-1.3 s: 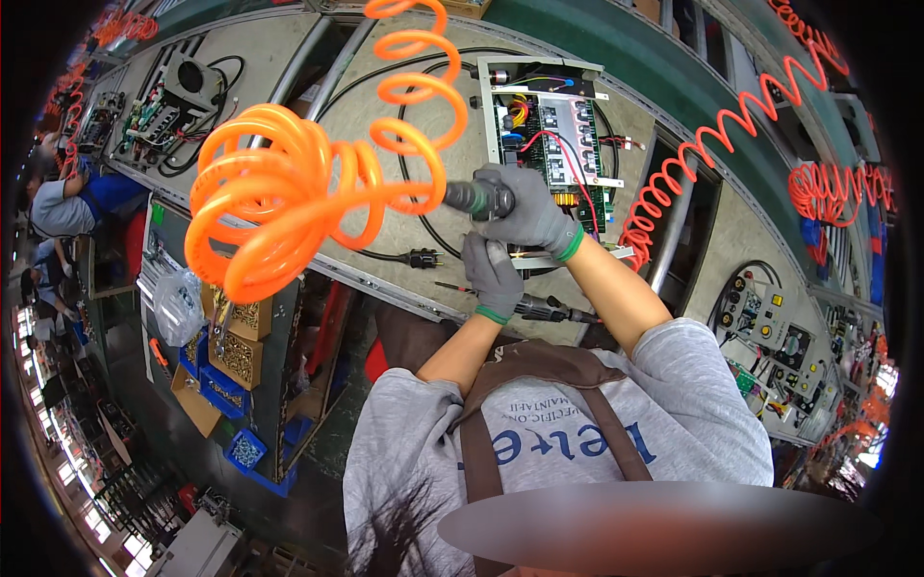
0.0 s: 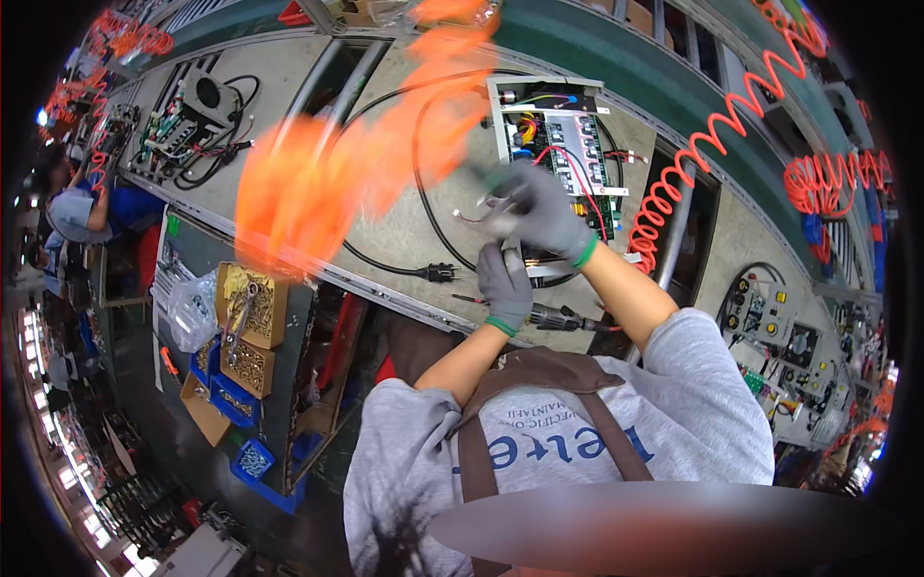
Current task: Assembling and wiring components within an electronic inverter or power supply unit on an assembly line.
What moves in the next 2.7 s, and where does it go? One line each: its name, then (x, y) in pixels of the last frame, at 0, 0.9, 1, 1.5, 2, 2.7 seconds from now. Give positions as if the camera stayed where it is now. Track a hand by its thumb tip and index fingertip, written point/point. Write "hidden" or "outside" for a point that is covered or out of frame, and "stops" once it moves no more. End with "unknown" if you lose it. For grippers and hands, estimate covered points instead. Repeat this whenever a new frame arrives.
dark pneumatic screwdriver with orange coiled hose: (498, 190) (553, 183) (559, 183) (550, 175) (527, 186) (493, 201)
right hand: (492, 222)/(492, 192) (525, 195)/(530, 178) (520, 204)/(522, 182) (514, 203)/(518, 187) (504, 226)/(495, 185) (483, 228)/(481, 190)

